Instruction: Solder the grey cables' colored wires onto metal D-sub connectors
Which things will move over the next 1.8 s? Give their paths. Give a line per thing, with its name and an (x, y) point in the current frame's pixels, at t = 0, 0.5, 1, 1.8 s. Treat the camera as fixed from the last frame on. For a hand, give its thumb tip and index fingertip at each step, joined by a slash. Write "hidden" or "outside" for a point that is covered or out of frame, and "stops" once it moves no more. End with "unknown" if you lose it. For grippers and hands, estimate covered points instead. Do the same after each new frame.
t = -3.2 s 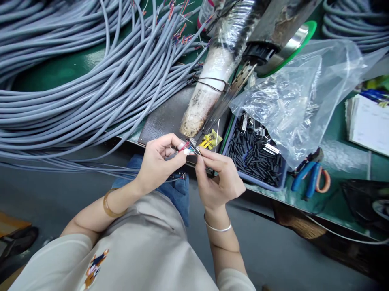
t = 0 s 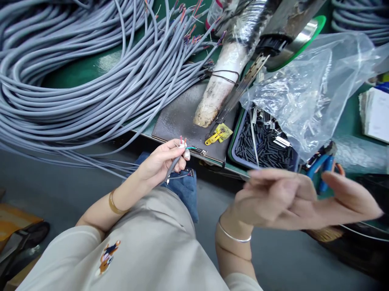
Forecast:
grey cable with colored wires: (175, 162) (188, 160) (187, 159) (179, 167)
metal D-sub connector: (199, 150) (203, 149) (205, 152) (202, 163)
left hand: (190, 147)/(184, 148) (201, 161)/(194, 160) (201, 157)/(192, 156) (200, 157)/(190, 158)

